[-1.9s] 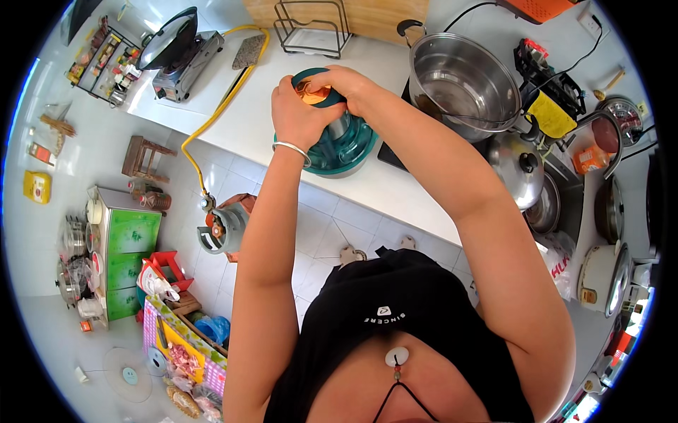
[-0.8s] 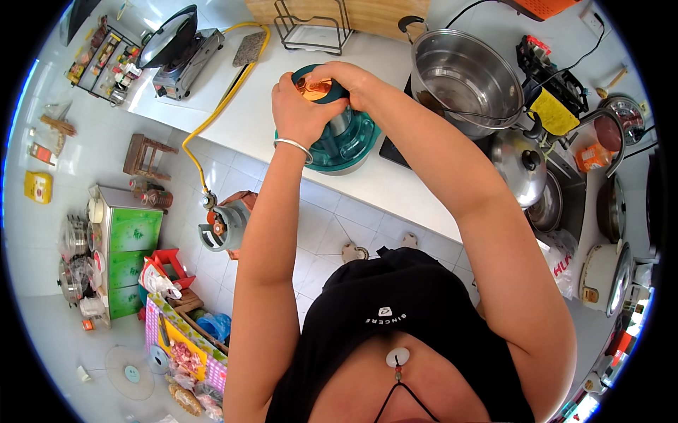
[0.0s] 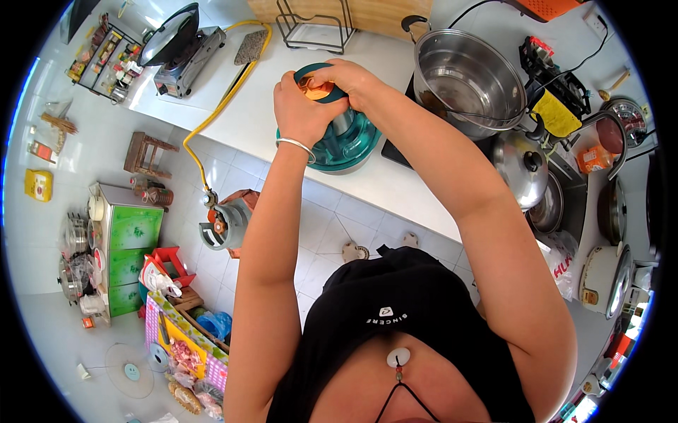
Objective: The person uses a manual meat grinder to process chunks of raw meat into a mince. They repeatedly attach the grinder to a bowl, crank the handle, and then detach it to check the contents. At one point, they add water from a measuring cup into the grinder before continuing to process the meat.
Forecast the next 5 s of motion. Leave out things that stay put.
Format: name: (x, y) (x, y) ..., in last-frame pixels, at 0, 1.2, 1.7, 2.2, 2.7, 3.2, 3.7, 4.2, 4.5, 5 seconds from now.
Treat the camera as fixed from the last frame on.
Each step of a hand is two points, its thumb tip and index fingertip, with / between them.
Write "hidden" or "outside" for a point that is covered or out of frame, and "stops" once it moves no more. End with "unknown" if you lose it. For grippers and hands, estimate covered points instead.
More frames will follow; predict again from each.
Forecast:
left hand: (341, 100)/(307, 85) (341, 99)/(306, 85) (347, 102)/(300, 77) (345, 100)/(309, 86) (345, 99)/(307, 84) (348, 104)/(297, 75) (347, 103)/(301, 77) (344, 98)/(309, 84) stops
right hand: (310, 82)/(314, 74) (309, 73)/(307, 75) (314, 72)/(312, 75) (315, 68)/(311, 72) (314, 72)/(313, 74) (320, 94)/(313, 77) stops

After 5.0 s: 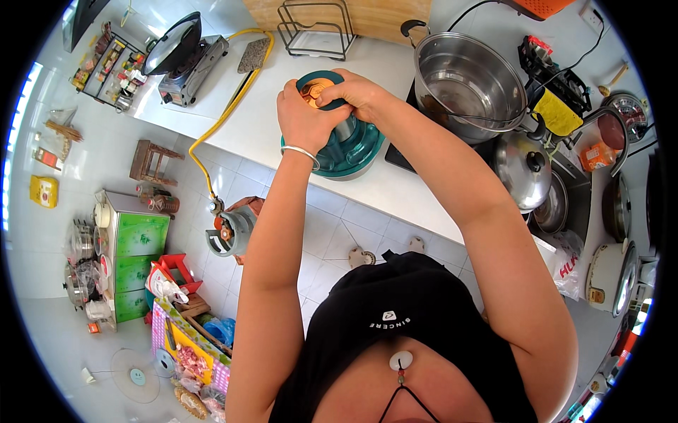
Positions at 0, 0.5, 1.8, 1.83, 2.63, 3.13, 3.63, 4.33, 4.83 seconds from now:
steel and teal grinder motor unit: (331, 105) (332, 105) (331, 107) (331, 107) (330, 106) (331, 106) (331, 107) (316, 109) (318, 91)
left hand: (344, 106)/(309, 91) (345, 106)/(310, 92) (344, 106)/(312, 92) (344, 106)/(312, 92) (347, 109)/(303, 84) (344, 106)/(312, 92) (345, 105)/(309, 91) (298, 150)/(272, 118) (319, 170)/(295, 131)
right hand: (319, 103)/(317, 82) (315, 92)/(311, 84) (313, 88)/(319, 81) (313, 88)/(319, 81) (314, 87)/(318, 80) (314, 87)/(318, 81) (311, 84)/(314, 84) (307, 129)/(313, 64) (324, 104)/(313, 45)

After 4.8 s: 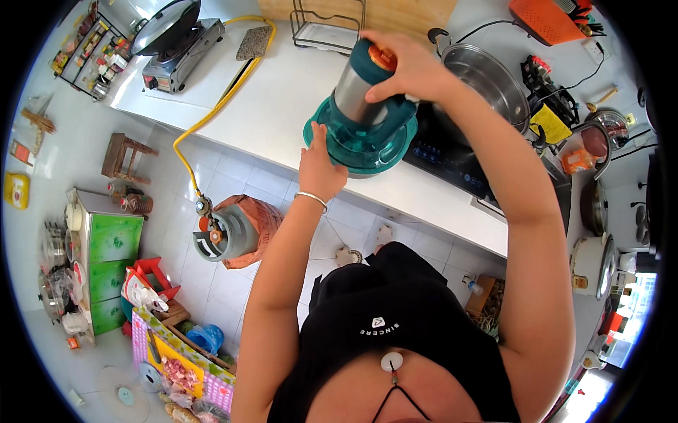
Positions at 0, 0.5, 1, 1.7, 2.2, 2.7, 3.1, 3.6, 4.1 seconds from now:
steel and teal grinder motor unit: (364, 85) (461, 61) (488, 68) (480, 79) (480, 78) (472, 76) (449, 77) (374, 91) (360, 102)
translucent teal bowl lid: (360, 130) (359, 131) (307, 78) (307, 84) (336, 104) (362, 123) (361, 128) (355, 131) (355, 131)
left hand: (337, 167)/(314, 124) (348, 179)/(359, 141) (294, 135)/(286, 93) (295, 144)/(285, 103) (313, 159)/(316, 113) (347, 174)/(357, 140) (346, 180)/(360, 142) (335, 165)/(305, 113) (344, 167)/(305, 114)
right hand: (372, 99)/(362, 37) (479, 74)/(479, 18) (521, 76)/(518, 39) (506, 84)/(510, 52) (506, 84)/(512, 51) (497, 83)/(506, 46) (472, 89)/(478, 42) (382, 118)/(369, 53) (373, 127)/(348, 71)

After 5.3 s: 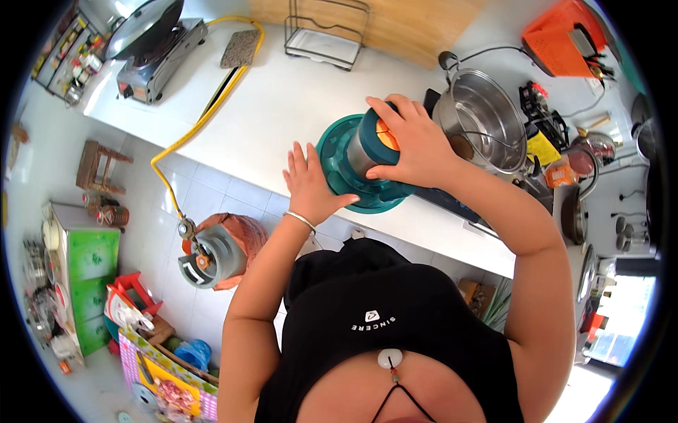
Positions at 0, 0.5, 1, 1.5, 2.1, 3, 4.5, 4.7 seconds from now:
left hand: (359, 197)/(314, 138) (386, 144)/(368, 106) stops
right hand: (375, 173)/(372, 101) (390, 130)/(381, 111) (388, 131)/(379, 110) (388, 128)/(379, 111) (386, 128)/(379, 111) (386, 130)/(380, 112) (391, 123)/(379, 109) (384, 130)/(378, 111)

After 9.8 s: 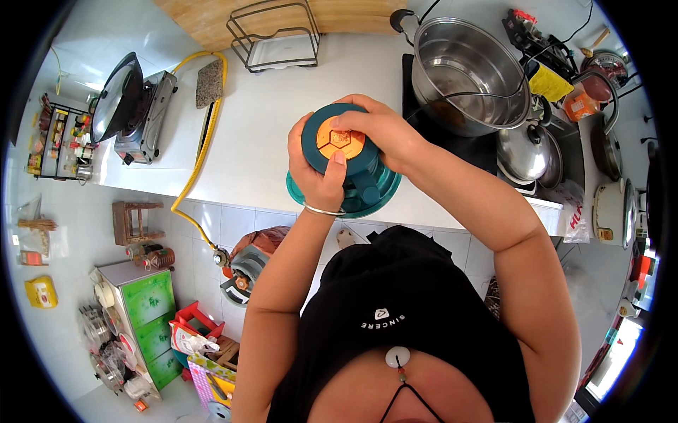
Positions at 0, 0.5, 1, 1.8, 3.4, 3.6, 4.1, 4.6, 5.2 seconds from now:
steel and teal grinder motor unit: (340, 142) (342, 143) (343, 143) (342, 143) (502, 143) (486, 149) (465, 158) (452, 159) (438, 147)
translucent teal bowl lid: (343, 173) (343, 173) (343, 173) (343, 173) (230, 149) (232, 163) (246, 173) (260, 162) (257, 169)
right hand: (333, 120)/(331, 111) (334, 120)/(332, 112) (334, 121)/(332, 113) (332, 117)/(332, 112) (540, 167)/(538, 94) (519, 174)/(523, 99) (483, 186)/(491, 114) (458, 181)/(461, 123) (442, 165)/(444, 118)

